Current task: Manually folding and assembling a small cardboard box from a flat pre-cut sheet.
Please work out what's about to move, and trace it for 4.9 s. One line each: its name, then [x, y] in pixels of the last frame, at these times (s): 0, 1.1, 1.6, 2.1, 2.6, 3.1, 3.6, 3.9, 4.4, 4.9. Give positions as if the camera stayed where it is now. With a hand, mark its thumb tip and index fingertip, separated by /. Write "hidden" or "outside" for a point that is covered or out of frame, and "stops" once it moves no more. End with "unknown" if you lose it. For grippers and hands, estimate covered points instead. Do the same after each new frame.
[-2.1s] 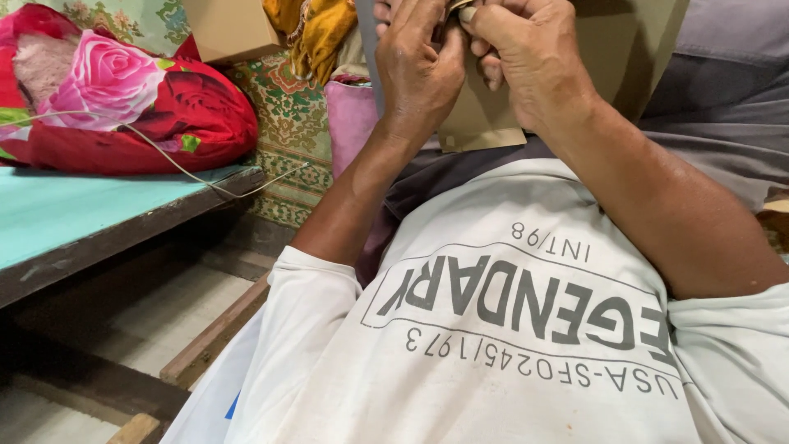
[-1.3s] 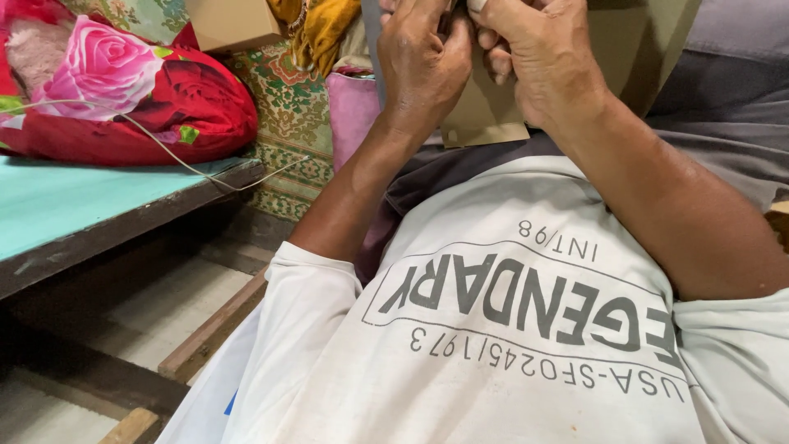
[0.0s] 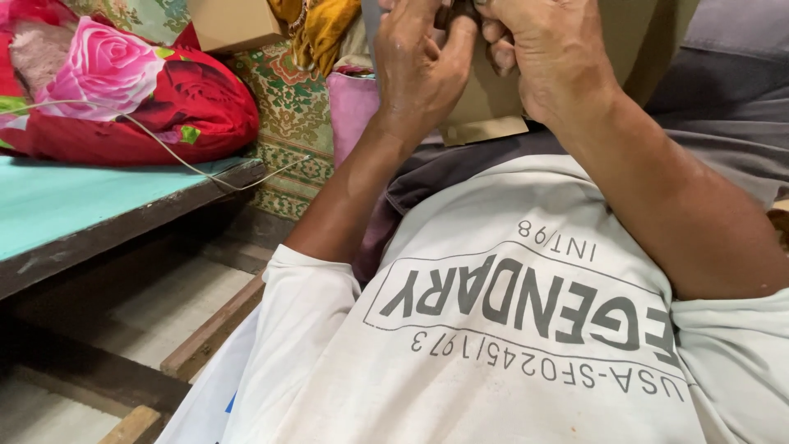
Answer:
left hand: [449, 21]/[456, 10] [441, 15]/[448, 17] [440, 11]/[447, 27] [445, 15]/[444, 33] [443, 8]/[430, 48] [442, 14]/[447, 13] [440, 29]/[444, 31] [448, 23]/[439, 32] [439, 26]/[435, 28] [435, 26]/outside
right hand: [486, 3]/[503, 9] outside/[496, 22] [471, 4]/[488, 9] outside/[494, 4] [470, 7]/[491, 12] [477, 23]/[504, 44] [472, 17]/[508, 56] [478, 30]/[482, 59] [476, 33]/[473, 61] [461, 14]/[456, 37]

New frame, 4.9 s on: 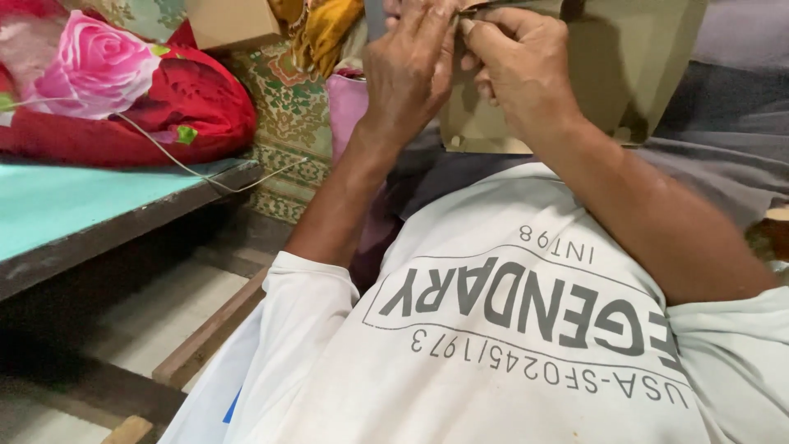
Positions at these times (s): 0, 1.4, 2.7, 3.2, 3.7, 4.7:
small brown cardboard box: [577, 64] [581, 75] [564, 60] [562, 66] [578, 71] [618, 66]
left hand: [441, 34]/outside [454, 33]/outside [447, 27]/[451, 19] [443, 31]/[455, 14] [441, 30]/[467, 5] [486, 39]/[509, 23]
right hand: [469, 23]/[463, 45] [483, 26]/[469, 42] outside outside [675, 48]/outside [749, 43]/[768, 1]

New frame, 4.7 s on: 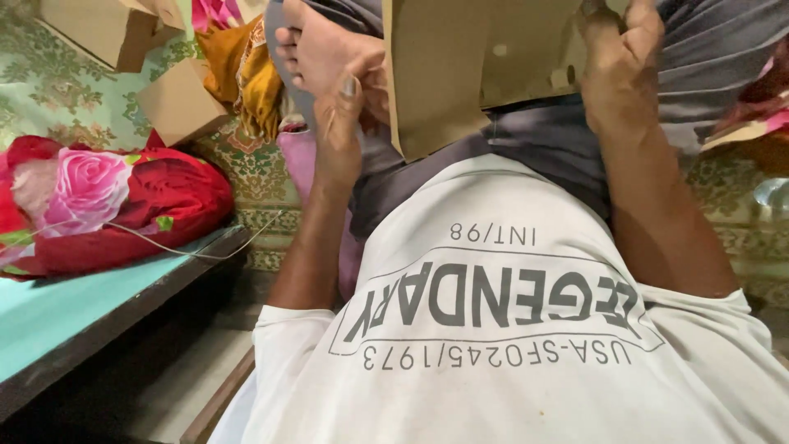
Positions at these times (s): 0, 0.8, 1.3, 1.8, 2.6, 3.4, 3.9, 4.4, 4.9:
small brown cardboard box: [483, 62] [483, 42] [619, 34] [559, 29] [503, 14] [485, 14] [523, 19] [511, 28] [516, 35]
left hand: [349, 80]/[380, 55] [439, 119]/[431, 113] [488, 115]/[458, 46] [531, 113]/[457, 32] [457, 48]/[428, 19] [457, 59]/[460, 37] [457, 28]/outside [430, 20]/outside [432, 14]/outside
right hand: [594, 4]/outside [580, 27]/[574, 10] [568, 33]/[564, 16] [534, 57]/[530, 36] [531, 46]/outside [604, 21]/outside outside outside/[652, 38] outside/[626, 27]

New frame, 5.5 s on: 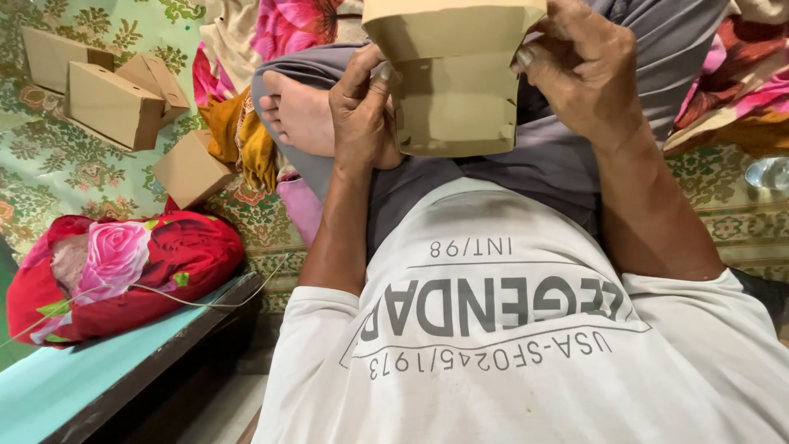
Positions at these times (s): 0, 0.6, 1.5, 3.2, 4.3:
small brown cardboard box: [454, 74] [459, 107] [466, 111] [419, 57] [424, 64]
left hand: [388, 67]/[388, 47] [386, 92]/[399, 87] [440, 79]/[439, 66] [346, 82]/[370, 54] [359, 84]/[387, 49]
right hand: [521, 51]/[517, 14] [515, 64]/[507, 72] [497, 113]/[520, 43] [475, 96]/[484, 59] [474, 84]/[464, 72]

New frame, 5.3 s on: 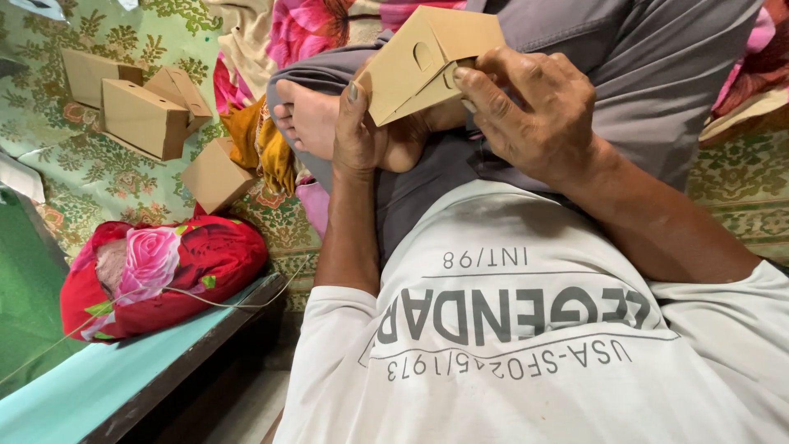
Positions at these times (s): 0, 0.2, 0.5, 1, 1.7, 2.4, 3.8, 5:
small brown cardboard box: [429, 64] [429, 64] [430, 72] [431, 93] [403, 103] [442, 133] [435, 144] [436, 137]
left hand: [357, 83]/[390, 50] [359, 87]/[391, 50] [358, 85]/[401, 52] [377, 118]/[397, 71] [376, 142]/[338, 100] [413, 218]/[393, 123] [429, 166]/[394, 107] [426, 136]/[394, 97]
right hand: [477, 84]/[463, 71] [476, 82]/[466, 64] [469, 66]/[489, 32] [439, 105]/[460, 48] [454, 100]/[476, 59] [497, 93]/[498, 67] [461, 142]/[470, 113] [467, 114]/[463, 106]

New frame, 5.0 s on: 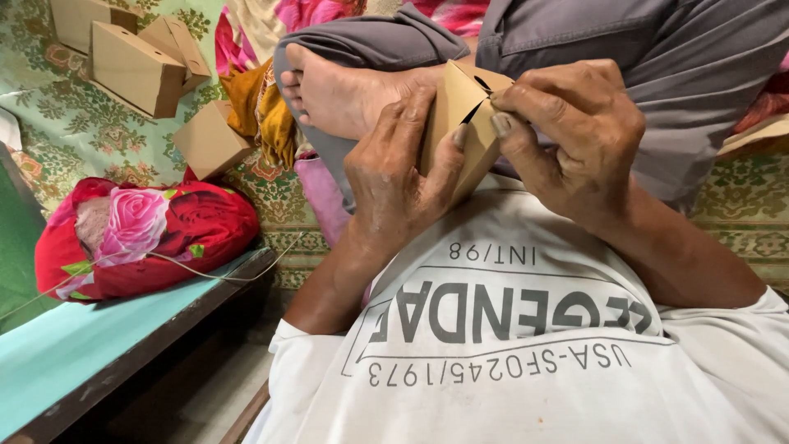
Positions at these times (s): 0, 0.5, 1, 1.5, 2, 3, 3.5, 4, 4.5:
small brown cardboard box: [466, 130] [463, 125] [463, 118] [460, 118] [454, 118] [458, 153] [460, 159] [464, 161] [459, 148]
left hand: [455, 128]/[427, 83] [454, 124]/[421, 82] [457, 119]/[427, 81] [455, 116]/[426, 81] [479, 147]/[421, 78] [441, 202]/[415, 112] [437, 207]/[415, 117] [412, 197]/[423, 124] [411, 165]/[417, 119]
right hand: [504, 110]/[500, 100] [499, 109]/[505, 100] [498, 94]/[497, 94] [497, 84]/[494, 94] [478, 105]/[486, 90] [463, 200]/[467, 97] [471, 209]/[475, 104] [489, 176]/[494, 105] [482, 179]/[493, 155]

